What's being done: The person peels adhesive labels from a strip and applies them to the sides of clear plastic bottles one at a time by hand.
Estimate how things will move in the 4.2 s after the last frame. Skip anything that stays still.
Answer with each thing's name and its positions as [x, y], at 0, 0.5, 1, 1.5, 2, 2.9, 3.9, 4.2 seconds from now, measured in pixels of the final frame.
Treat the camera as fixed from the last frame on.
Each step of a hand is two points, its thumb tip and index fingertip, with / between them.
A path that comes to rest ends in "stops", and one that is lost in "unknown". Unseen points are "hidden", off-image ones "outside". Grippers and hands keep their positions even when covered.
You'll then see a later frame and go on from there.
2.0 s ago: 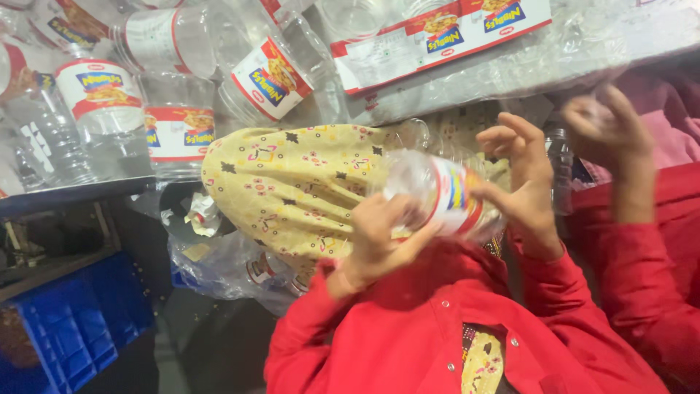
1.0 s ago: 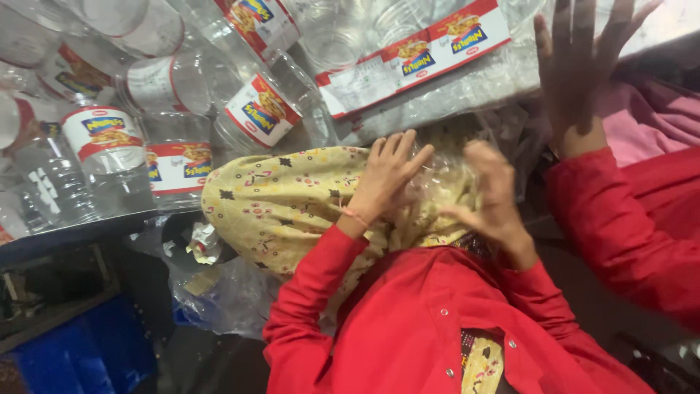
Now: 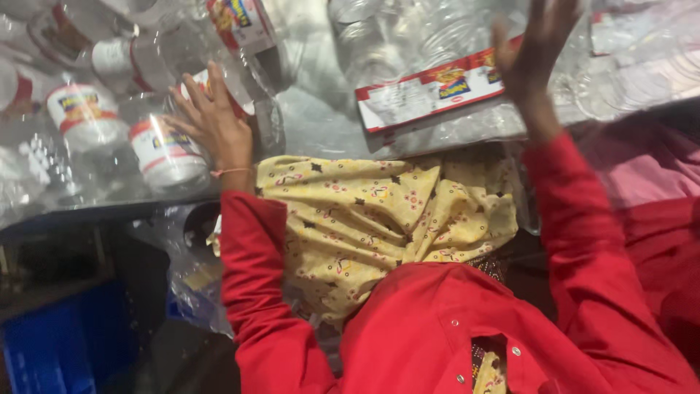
clear plastic jar with label: [227, 96] [243, 107] stops
red and white Nibbles label: hidden [454, 82] [454, 79] [426, 182] [419, 207] [443, 231] [440, 204] [428, 201]
left hand: [232, 122]/[208, 62] [377, 125]/[366, 92] [381, 118]/[368, 96] [422, 191]/[423, 180] [439, 242]/[443, 232] [408, 256]/[409, 248] [436, 241]/[436, 232] [426, 233]/[427, 228]
right hand: [501, 25]/outside [431, 110]/[430, 106] [433, 114]/[436, 99] [426, 219]/[425, 204] [447, 234]/[453, 228] [442, 254]/[458, 220] [446, 230]/[450, 220] [442, 240]/[447, 232]

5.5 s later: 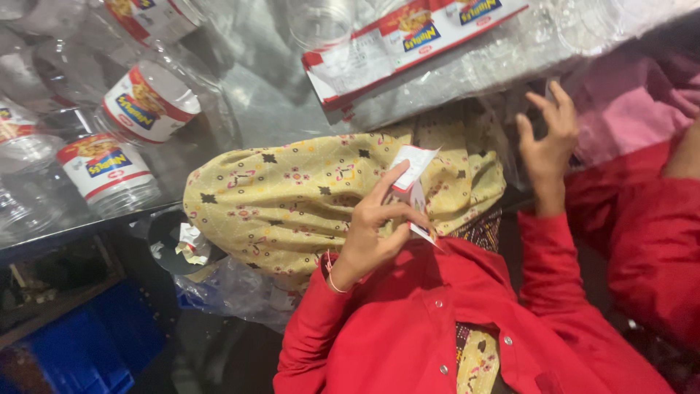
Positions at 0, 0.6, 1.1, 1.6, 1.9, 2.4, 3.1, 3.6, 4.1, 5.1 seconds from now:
red and white Nibbles label: [413, 188] [424, 182] [412, 186] [452, 189] [491, 134] [493, 158] [432, 280] [448, 277] [434, 164] [270, 300]
clear plastic jar: hidden hidden hidden [322, 0] [322, 0] outside [425, 255] [438, 271] [420, 182] [235, 316]
left hand: [405, 225]/[424, 219] [412, 214]/[429, 206] [400, 216]/[417, 210] [433, 222]/[453, 219] [356, 67]/[353, 45] outside [424, 269]/[418, 242] [412, 286]/[425, 258] [418, 207]/[401, 172] [267, 320]/[251, 305]
right hand: [528, 120]/[534, 102] [477, 128]/[489, 105] [542, 110]/[557, 103] [473, 196]/[474, 162] [529, 140]/[525, 142] [539, 149]/[539, 143] [453, 267]/[451, 227] [456, 234]/[448, 192] [487, 182]/[534, 166] [408, 106]/[419, 71]

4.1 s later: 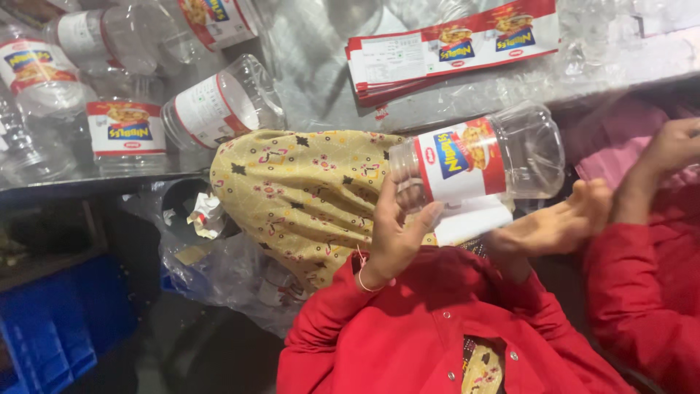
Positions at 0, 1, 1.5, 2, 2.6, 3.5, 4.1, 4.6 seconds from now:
red and white Nibbles label: [462, 166] [275, 280] hidden hidden hidden hidden hidden hidden
clear plastic jar: [477, 160] [248, 282] hidden hidden hidden hidden hidden hidden
red and white Nibbles label: hidden [462, 33] [459, 28] [460, 32] [413, 174] [414, 221] [419, 181] [433, 182]
left hand: [440, 206]/[427, 170] [269, 298]/[255, 281] [281, 263]/[272, 261] [424, 174]/[421, 149] [419, 200]/[417, 188] [367, 253]/[370, 236] [428, 232]/[428, 218] [440, 230]/[443, 218]
right hand: [510, 192]/[559, 180] [440, 110]/[458, 77] [427, 74]/[418, 42] [430, 60]/[438, 46] [461, 197]/[484, 180] [430, 209]/[434, 186] [441, 216]/[447, 200] [472, 198]/[466, 204]

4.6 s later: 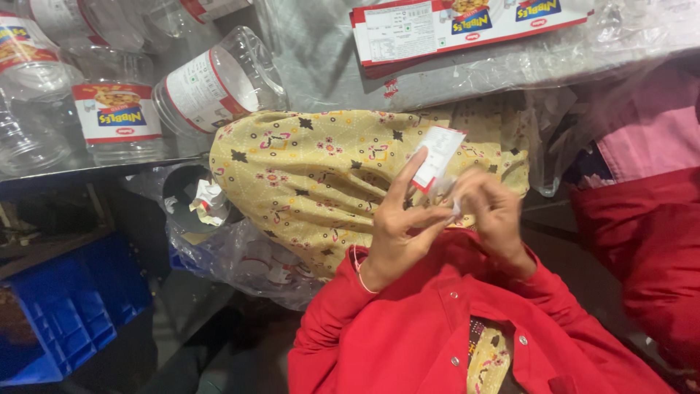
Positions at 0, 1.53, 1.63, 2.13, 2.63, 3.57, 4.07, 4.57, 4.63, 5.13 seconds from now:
red and white Nibbles label: [437, 170] [644, 179] [669, 201] [469, 263] [476, 266] [473, 163] [458, 170] [168, 302] [212, 291] hidden
clear plastic jar: hidden hidden outside [456, 255] [460, 264] [478, 162] [447, 173] [173, 298] [213, 291] hidden
left hand: [444, 220]/[448, 208] outside [428, 16]/[414, 18] [443, 243]/[443, 219] [446, 267]/[441, 249] [441, 198]/[433, 164] [449, 211]/[437, 184] [180, 323]/[167, 330] [213, 300]/[205, 300] [247, 276]/[215, 299]
right hand: [479, 184]/[471, 191] [621, 175]/[640, 156] [619, 179]/[642, 157] [474, 257]/[484, 216] [495, 237]/[502, 195] [475, 201]/[477, 207] [458, 210]/[539, 134] [468, 145]/[476, 106] [460, 146]/[465, 109] [451, 137]/[450, 119]

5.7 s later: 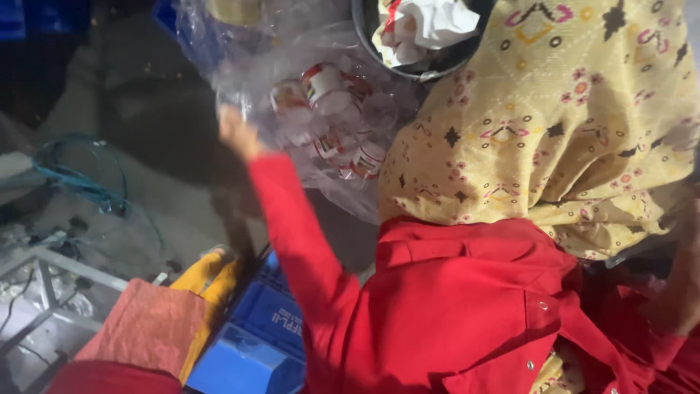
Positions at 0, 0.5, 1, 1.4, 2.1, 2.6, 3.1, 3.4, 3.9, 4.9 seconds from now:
large clear plastic bag: [301, 104] [306, 118] [300, 125] [296, 86] [321, 116] [365, 139] stops
red and white Nibbles label: hidden hidden hidden hidden outside outside outside outside [693, 222] outside
left hand: [216, 104]/[232, 108] [251, 101]/[256, 106] [276, 132]/[275, 128] [316, 117]/[316, 109] [280, 80]/[268, 66] outside outside outside [681, 303]/[690, 296] [670, 286]/outside
right hand: [692, 216]/[699, 201] [667, 199]/[679, 182] [656, 202]/[674, 186] [644, 186]/[665, 172] outside outside [697, 254]/outside outside [690, 302]/[686, 300] [645, 282]/outside

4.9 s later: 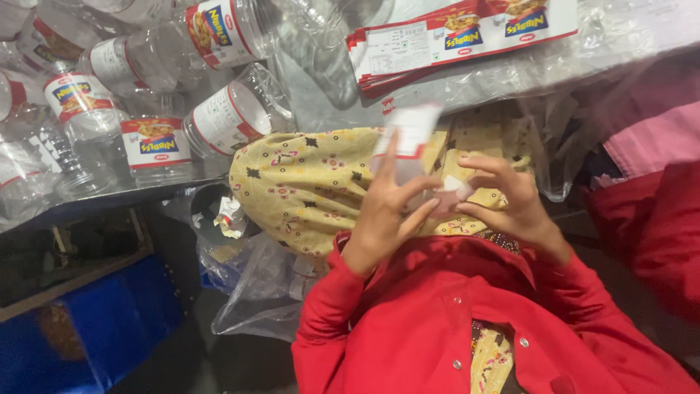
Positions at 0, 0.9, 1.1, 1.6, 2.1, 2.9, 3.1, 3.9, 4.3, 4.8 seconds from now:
red and white Nibbles label: [421, 164] [436, 164] [438, 167] [530, 113] [617, 140] [650, 167] [679, 211] [484, 276] [505, 264] [480, 150]
clear plastic jar: hidden hidden hidden outside outside [522, 14] [525, 71] [483, 259] [523, 278] [490, 149]
left hand: [434, 207]/[427, 179] [433, 204]/[439, 193] [420, 206]/[437, 198] [501, 120]/[510, 68] outside outside [511, 41]/[483, 42] [463, 270]/[461, 247] [456, 266]/[475, 232] [458, 197]/[442, 157]
right hand: [461, 203]/[468, 161] [546, 140]/[547, 140] [571, 125]/[595, 105] [554, 146]/[556, 142] [671, 152]/[665, 154] [691, 179]/[692, 187] [652, 187]/[672, 184] [517, 249]/[525, 198] [477, 228]/[476, 189] [491, 200]/[500, 196]

